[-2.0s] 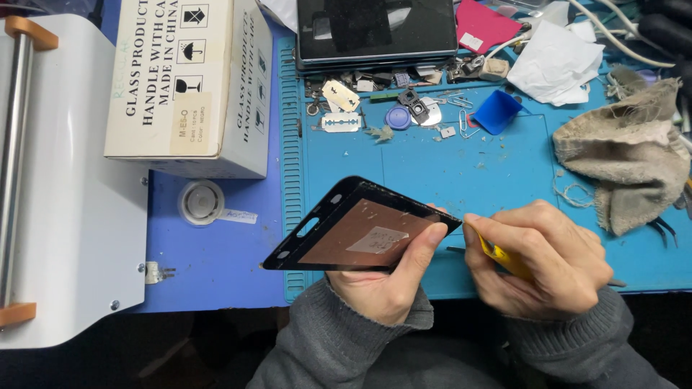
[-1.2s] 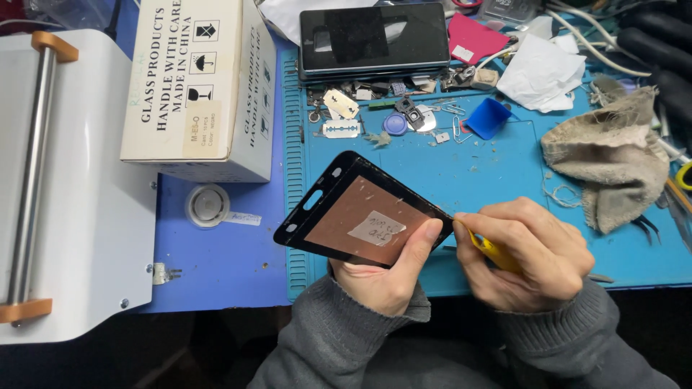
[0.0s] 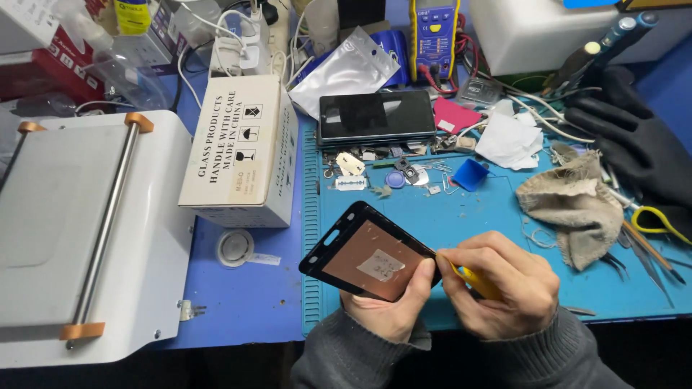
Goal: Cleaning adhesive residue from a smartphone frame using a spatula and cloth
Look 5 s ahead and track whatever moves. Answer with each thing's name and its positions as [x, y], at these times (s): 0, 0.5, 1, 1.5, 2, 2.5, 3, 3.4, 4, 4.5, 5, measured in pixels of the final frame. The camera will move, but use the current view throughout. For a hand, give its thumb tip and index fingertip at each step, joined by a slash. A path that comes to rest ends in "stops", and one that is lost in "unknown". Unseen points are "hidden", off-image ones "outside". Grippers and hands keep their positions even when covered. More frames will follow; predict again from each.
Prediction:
copper-backed phone screen: [370, 255] [375, 257] [372, 260] [377, 262] [383, 260] [381, 260] [383, 257] [383, 257] [387, 257] [383, 258] [387, 262]
left hand: [427, 265]/[416, 257] [433, 265]/[423, 266] [435, 270]/[423, 267] [439, 273]/[430, 267] [442, 271]/[436, 273] [441, 269]/[437, 272] [440, 270]/[436, 274] [440, 271]/[437, 275] [444, 271]/[438, 278] stops
right hand: [438, 255]/[443, 255] [441, 253]/[443, 255] [434, 248]/[442, 253] [437, 248]/[445, 250] [445, 248]/[451, 251] [451, 254]/[448, 255] [446, 248]/[447, 253] [451, 251]/[453, 257] [447, 244]/[454, 250] [448, 249]/[453, 256] [449, 250]/[453, 256]

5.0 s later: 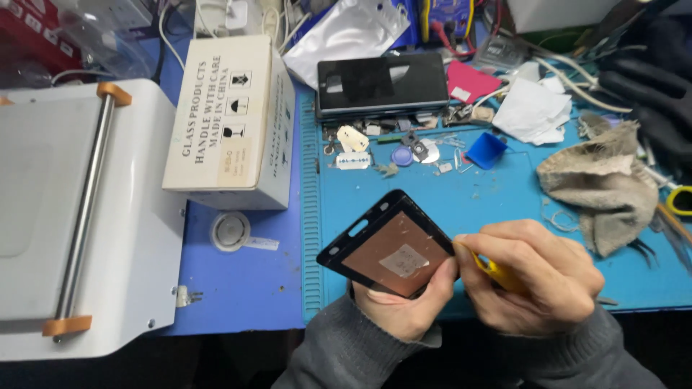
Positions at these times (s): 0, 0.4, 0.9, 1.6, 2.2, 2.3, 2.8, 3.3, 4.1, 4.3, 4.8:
copper-backed phone screen: [390, 246] [389, 248] [402, 246] [415, 261] [420, 259] [415, 257] [412, 256] [415, 258] [408, 248] [394, 237] [375, 231]
folded yellow plastic film: [501, 274] [490, 268] [499, 252] [520, 261] [528, 262] [521, 263] [518, 259] [522, 257] [507, 262] [498, 268] [497, 280]
left hand: [453, 262]/[448, 261] [451, 254]/[438, 245] [459, 258]/[452, 243] [463, 267]/[449, 225] [467, 266]/[454, 225] [463, 263]/[452, 226] [462, 264]/[454, 229] [464, 270]/[445, 219] [459, 257]/[454, 239] [449, 253]/[438, 256] [430, 239]/[418, 238]
right hand: [459, 235]/[464, 241] [452, 235]/[457, 236] [450, 208]/[459, 211] [464, 219]/[475, 218] [469, 215]/[481, 218] [465, 219]/[474, 223] [464, 215]/[472, 216] [465, 212]/[472, 214] [460, 220]/[468, 220] [456, 236]/[461, 237] [461, 264]/[466, 260]

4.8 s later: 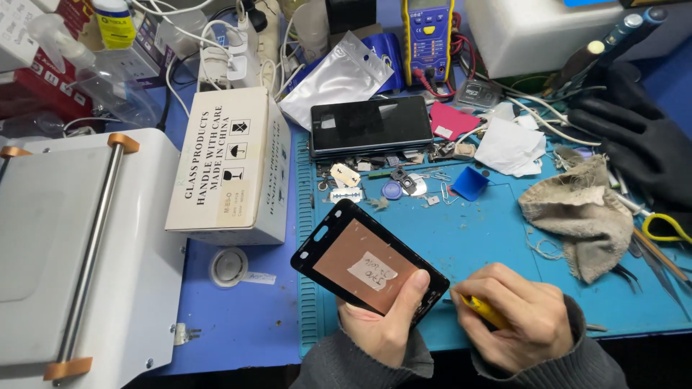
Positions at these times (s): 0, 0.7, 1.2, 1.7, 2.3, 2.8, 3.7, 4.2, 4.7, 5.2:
copper-backed phone screen: [368, 265] [382, 261] [390, 259] [390, 260] [389, 262] [390, 260] [404, 274] [398, 263] [401, 251] [407, 260]
folded yellow plastic film: [486, 311] [565, 264] [533, 295] [548, 261] [546, 254] stops
dirty beige cloth: [576, 214] [576, 214] [576, 214] [576, 214] [565, 200] outside outside [670, 191] [618, 205] [618, 205]
small white brush: [569, 159] [569, 159] [569, 159] [569, 159] [569, 159] [569, 159] [608, 149] [635, 142] [494, 283] [441, 325]
left hand: [420, 272]/[409, 271] [418, 284]/[393, 258] [417, 273]/[417, 270] [411, 269]/[395, 232] [414, 275]/[394, 230] [421, 275]/[387, 226] [419, 272]/[414, 245] [412, 265]/[387, 219] [408, 263]/[381, 217] [413, 263]/[387, 215]
right hand: [452, 295]/[456, 292] [527, 285]/[533, 231] [526, 320]/[518, 274] [545, 298]/[531, 263] [570, 236]/[574, 205] outside [582, 159]/[558, 137] [638, 148]/[652, 123] [523, 293]/[524, 280] [454, 315]/[461, 321]

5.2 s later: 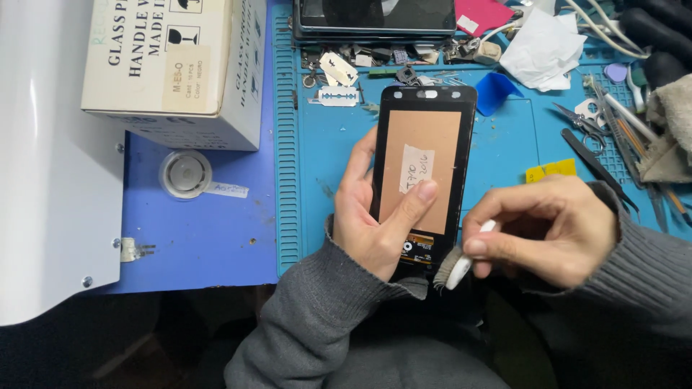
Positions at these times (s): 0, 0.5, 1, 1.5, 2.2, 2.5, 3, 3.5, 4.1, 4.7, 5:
copper-backed phone screen: [422, 182] [428, 188] [439, 183] [426, 187] [428, 188] [435, 191] [436, 193] [433, 181] [412, 187] [420, 185] [419, 171]
small white brush: [465, 257] [534, 87] [460, 219] [552, 111] [467, 245] [472, 239] [490, 188] [559, 110] [481, 127] [471, 123] [428, 188]
left hand: [433, 185]/[400, 125] [436, 196]/[407, 131] [441, 194]/[412, 127] [431, 190]/[408, 132] [435, 195]/[411, 134] [442, 199]/[417, 131] [443, 199]/[419, 133] [442, 197]/[405, 154] [419, 200]/[416, 132] [419, 194]/[427, 130] [424, 192]/[423, 123]
right hand: [466, 246]/[471, 252] [551, 56]/[558, 70] [470, 211]/[461, 201] [581, 83]/[575, 83] [470, 220]/[467, 222] [474, 218]/[470, 216] [497, 167]/[490, 162] [554, 118]/[565, 110] [513, 94]/[495, 99] [491, 87]/[484, 95] [447, 148]/[443, 151]

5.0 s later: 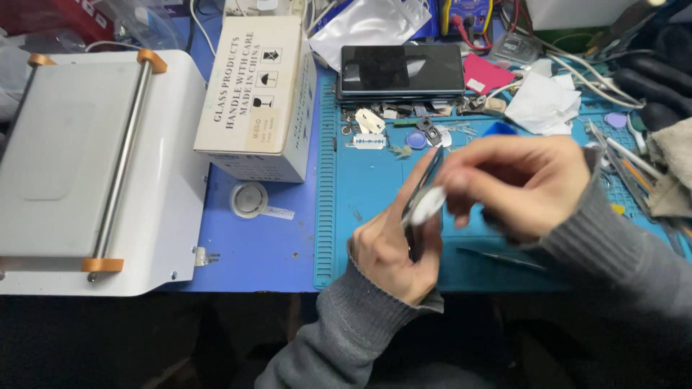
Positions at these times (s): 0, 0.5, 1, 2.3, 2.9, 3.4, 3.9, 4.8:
copper-backed phone screen: [424, 194] [422, 194] [414, 193] [433, 203] [436, 192] [434, 206] [405, 222] [363, 236]
small white brush: [428, 205] [426, 201] [412, 212] [461, 157] [433, 212] [474, 156] [533, 205] [567, 219]
left hand: [430, 212]/[425, 159] [431, 211]/[422, 161] [430, 216]/[416, 164] [436, 217]/[428, 165] [453, 220]/[431, 198] [446, 222]/[423, 199] [417, 210]/[405, 167] [365, 224]/[338, 176]
right hand: [446, 178]/[444, 181] [445, 175]/[442, 173] [430, 186]/[429, 188] [486, 148]/[479, 145] [456, 193]/[449, 195] [496, 148]/[489, 148] [565, 224]/[544, 196] [599, 215]/[589, 207]

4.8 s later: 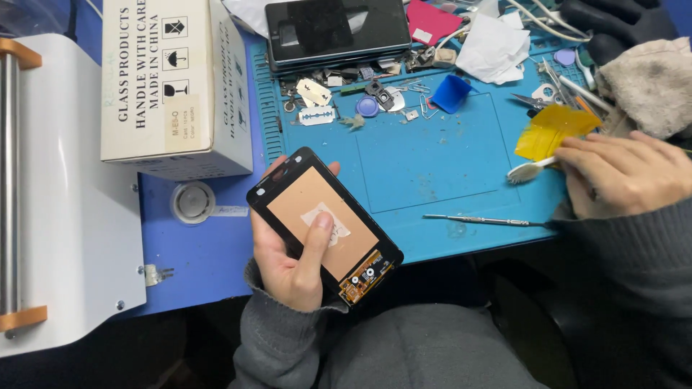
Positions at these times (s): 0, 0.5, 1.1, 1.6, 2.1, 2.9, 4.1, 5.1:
copper-backed phone screen: [324, 228] [328, 234] [330, 228] [324, 230] [314, 236] [307, 242] [335, 249] [403, 197]
dirty beige cloth: [649, 86] [649, 86] [644, 79] [467, 160] [398, 175] [551, 236] [557, 238] [484, 192]
small white brush: [531, 170] [536, 154] [564, 155] [564, 155] [564, 155] [564, 155] [564, 155] hidden
thin metal spatula: [489, 220] [522, 153] [557, 162] stops
left hand: [324, 215]/[285, 165] [323, 219]/[286, 169] [331, 218]/[291, 168] [324, 220]/[285, 171] [308, 227]/[269, 176] [299, 232]/[261, 180] [338, 238]/[317, 190] [407, 190]/[380, 128]
right hand: [561, 160]/[551, 154] [545, 184]/[539, 173] [626, 83]/[673, 29] [508, 146]/[471, 131] [407, 170]/[420, 178] [474, 155]/[443, 125] [578, 233]/[552, 207] [479, 228]/[478, 194]

